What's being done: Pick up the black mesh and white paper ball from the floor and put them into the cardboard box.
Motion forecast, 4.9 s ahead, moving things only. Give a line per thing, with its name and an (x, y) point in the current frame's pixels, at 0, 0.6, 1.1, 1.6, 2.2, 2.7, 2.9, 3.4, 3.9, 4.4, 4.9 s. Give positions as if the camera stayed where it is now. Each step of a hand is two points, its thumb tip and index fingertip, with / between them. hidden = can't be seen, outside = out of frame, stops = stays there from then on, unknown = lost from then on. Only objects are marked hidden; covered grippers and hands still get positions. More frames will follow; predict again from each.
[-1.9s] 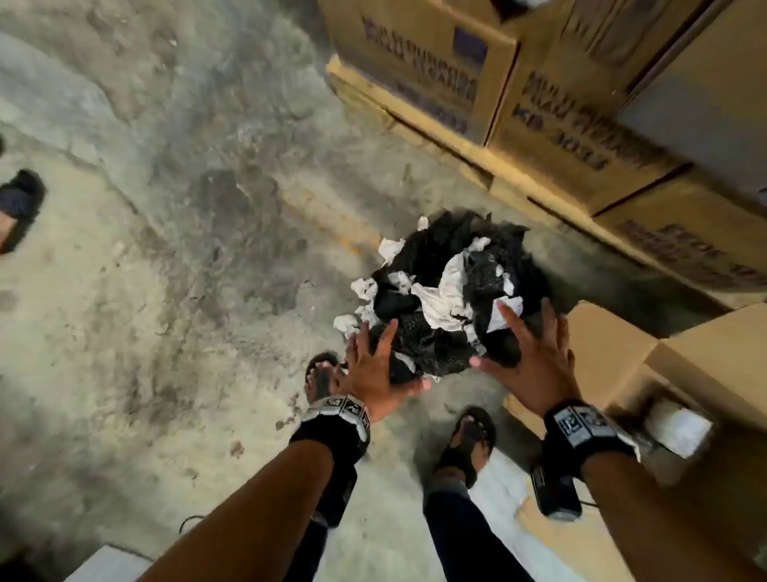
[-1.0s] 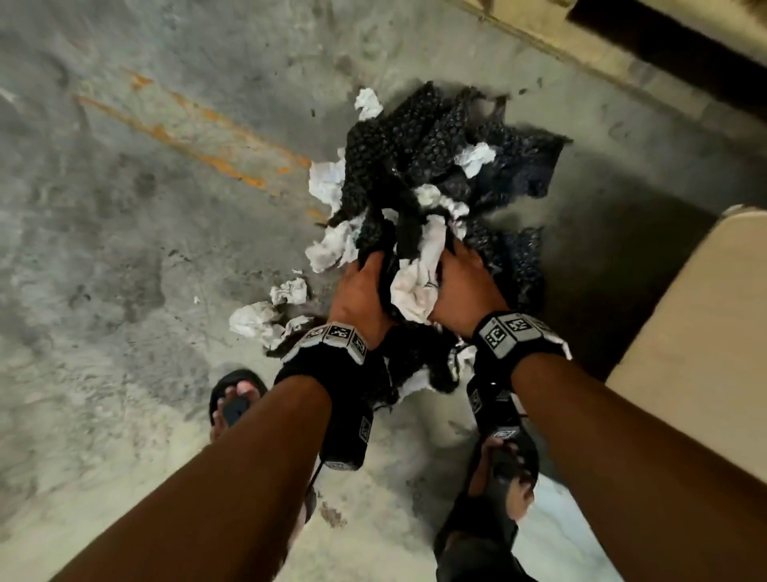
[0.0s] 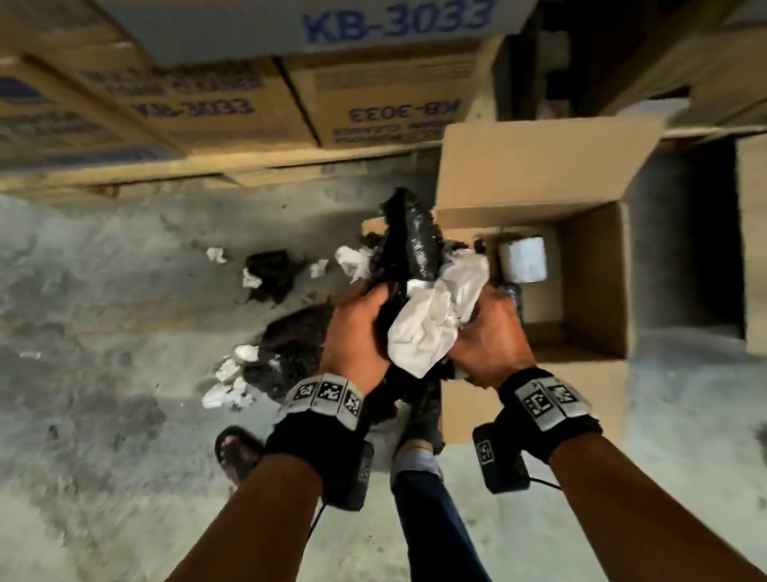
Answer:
bundle of black mesh and white paper: (419, 300) (528, 284) (515, 286) stops
oblong black mesh piece: (297, 330) (297, 330) (297, 330) (297, 330) (297, 330) (291, 331) (300, 334) (307, 316) hidden hidden hidden
small black mesh strip: (266, 378) (266, 378) (266, 378) (266, 378) (266, 378) (266, 378) (271, 386) (259, 355) (243, 327) (268, 308) (277, 314)
ragged black mesh piece: (273, 274) (273, 274) (273, 274) (273, 274) (273, 274) (273, 274) (273, 274) (273, 274) (273, 274) (267, 277) (282, 288)
white paper ball: (319, 268) (319, 268) (319, 268) (319, 268) (319, 268) (319, 268) (319, 268) (319, 268) (319, 268) (317, 274) (354, 265)
left hand: (417, 323)/(411, 287) (508, 322)/(505, 246) (484, 310)/(478, 268) (318, 350)/(294, 303) (257, 418)/(209, 384) (272, 404)/(232, 357) (280, 389)/(253, 341) (255, 355)/(254, 341) (243, 304)/(231, 326) (282, 290)/(253, 262) (281, 297)/(271, 291)
right hand: (424, 327)/(432, 303) (526, 310)/(550, 263) (528, 305)/(532, 298) (378, 321)/(381, 293) (278, 417)/(274, 359) (295, 401)/(276, 345) (287, 379)/(280, 348) (299, 337)/(301, 323) (297, 291)/(310, 292) (311, 280)/(321, 271) (348, 275)/(359, 263)

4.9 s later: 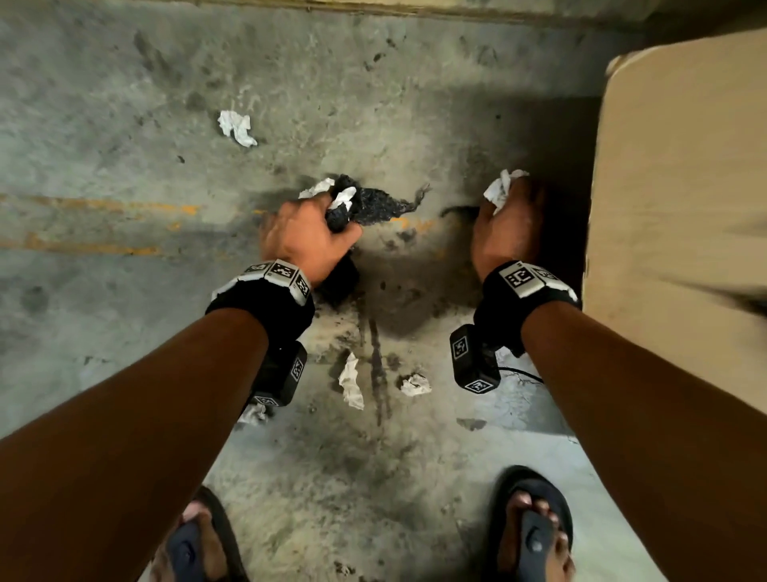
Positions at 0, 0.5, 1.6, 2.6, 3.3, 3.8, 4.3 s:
small black mesh strip: (339, 258) (300, 324) (347, 412) hidden hidden hidden hidden
ragged black mesh piece: (366, 204) (318, 255) (374, 362) outside outside stops
white paper ball: (500, 188) (444, 296) (412, 376) outside hidden hidden hidden
left hand: (357, 223)/(335, 212) (307, 280)/(287, 274) (347, 393)/(342, 370) unknown
right hand: (491, 203)/(511, 185) (437, 303)/(437, 278) (418, 386)/(414, 358) outside outside outside outside

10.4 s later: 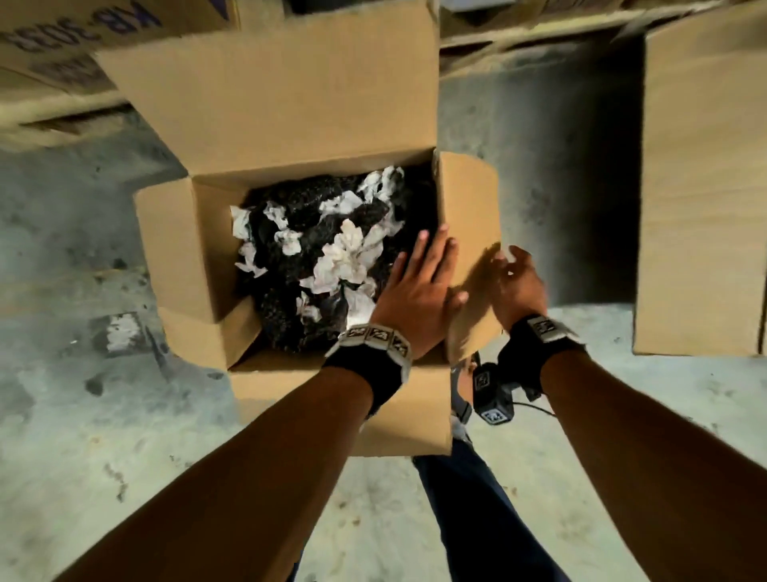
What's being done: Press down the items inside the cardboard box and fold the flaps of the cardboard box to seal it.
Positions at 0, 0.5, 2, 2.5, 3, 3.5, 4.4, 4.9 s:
Glodway cardboard box: (330, 264) (325, 264) (325, 255) (298, 266) (334, 264) (329, 266) (324, 238) (335, 230)
left hand: (458, 290)/(449, 241) (446, 310)/(437, 251) (162, 319)/(179, 325) (193, 391)/(197, 361) (287, 377)/(278, 333) (234, 424)/(243, 433) (283, 352)/(250, 301) (283, 292)/(257, 246)
right hand: (496, 255)/(509, 247) (552, 293)/(547, 279) (199, 305)/(183, 268) (279, 323)/(285, 276) (383, 347)/(386, 301) (431, 420)/(443, 420) (393, 372)/(404, 326) (349, 255)/(360, 205)

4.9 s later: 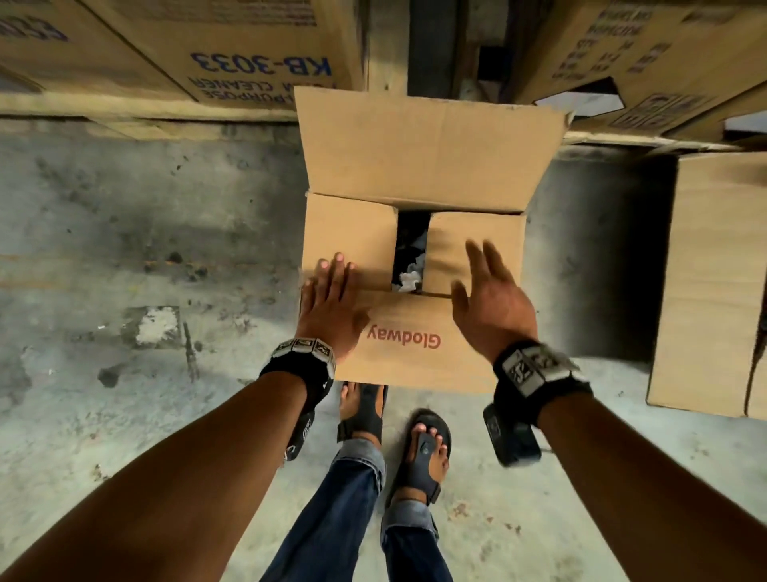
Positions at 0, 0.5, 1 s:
Glodway cardboard box: (413, 264) (405, 282) (411, 292)
left hand: (368, 310)/(351, 266) (343, 317)/(319, 271) (364, 305)/(351, 263)
right hand: (457, 288)/(469, 249) (483, 187)/(480, 162) (450, 310)/(464, 272)

